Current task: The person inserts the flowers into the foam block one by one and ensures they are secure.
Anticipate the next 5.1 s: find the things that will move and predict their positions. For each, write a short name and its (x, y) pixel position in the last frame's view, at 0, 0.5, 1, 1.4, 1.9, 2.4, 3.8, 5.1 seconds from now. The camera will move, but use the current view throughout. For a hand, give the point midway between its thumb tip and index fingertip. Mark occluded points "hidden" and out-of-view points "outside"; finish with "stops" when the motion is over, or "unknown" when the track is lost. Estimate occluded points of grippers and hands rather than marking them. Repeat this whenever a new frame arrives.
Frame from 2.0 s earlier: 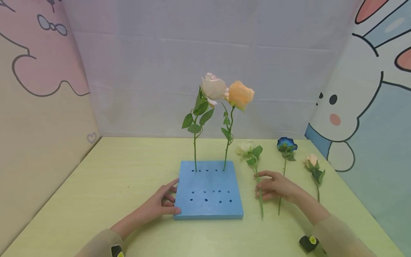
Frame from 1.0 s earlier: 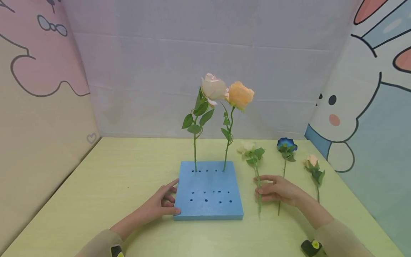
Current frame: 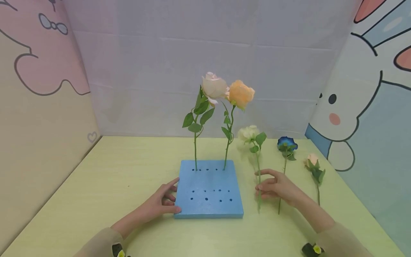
cream yellow rose: (256, 149) (267, 138) (272, 133) (256, 131) (229, 132) (205, 132) (183, 141) (183, 144)
right hand: (257, 179) (260, 174) (259, 172) (245, 173) (221, 170) (201, 168) (189, 177) (190, 181)

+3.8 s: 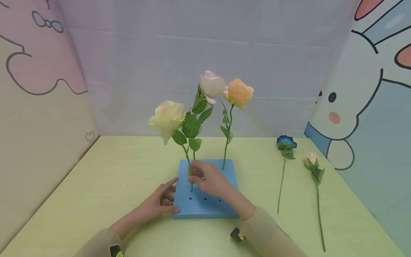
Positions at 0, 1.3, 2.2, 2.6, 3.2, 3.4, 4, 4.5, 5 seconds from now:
right hand: (188, 178) (189, 181) (190, 181) (190, 182) (189, 182) (188, 179) (201, 168) (225, 165) (250, 165)

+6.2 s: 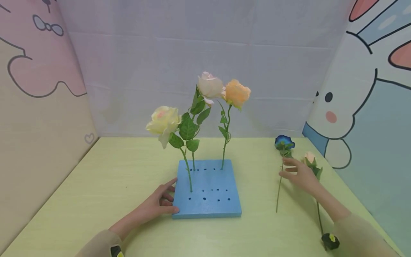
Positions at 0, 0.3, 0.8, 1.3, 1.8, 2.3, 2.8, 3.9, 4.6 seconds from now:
dark blue rose: (283, 154) (283, 154) (283, 152) (283, 154) (282, 155) (279, 155) (277, 154) (266, 148) (266, 142)
right hand: (280, 165) (281, 165) (281, 159) (282, 160) (280, 165) (276, 167) (273, 166) (265, 165) (262, 162)

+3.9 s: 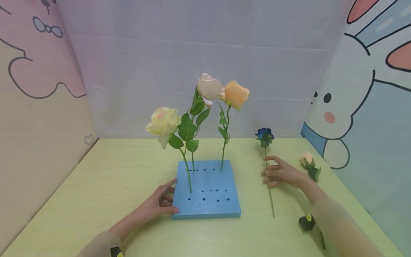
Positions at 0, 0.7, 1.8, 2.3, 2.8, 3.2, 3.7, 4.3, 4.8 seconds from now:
dark blue rose: (265, 148) (264, 142) (264, 130) (258, 122) (243, 122) (231, 122) (223, 123) (217, 127) (212, 129)
right hand: (264, 165) (261, 162) (260, 164) (248, 160) (231, 160) (221, 157) (213, 156) (210, 157) (209, 162)

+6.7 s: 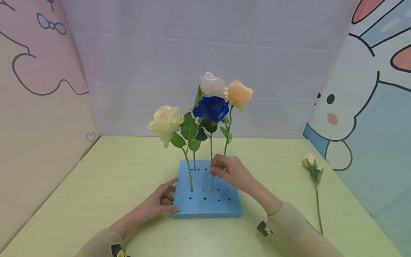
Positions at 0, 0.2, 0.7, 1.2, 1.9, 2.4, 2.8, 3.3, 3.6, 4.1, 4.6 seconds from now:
right hand: (209, 170) (210, 171) (210, 171) (210, 171) (209, 159) (221, 156) (241, 160) (271, 172) (294, 177) (314, 193) (317, 198)

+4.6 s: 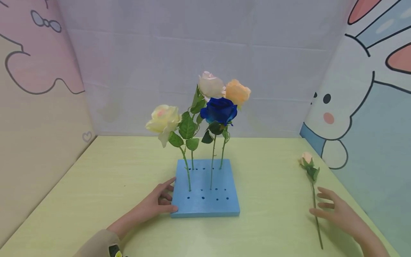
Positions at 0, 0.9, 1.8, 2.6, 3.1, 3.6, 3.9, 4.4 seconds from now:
small peach rosebud: (312, 178) (313, 180) (297, 178) (292, 175) (292, 168) (291, 157) (282, 153) (271, 146)
right hand: (314, 196) (310, 196) (310, 200) (300, 195) (293, 193) (287, 181) (279, 180) (265, 186)

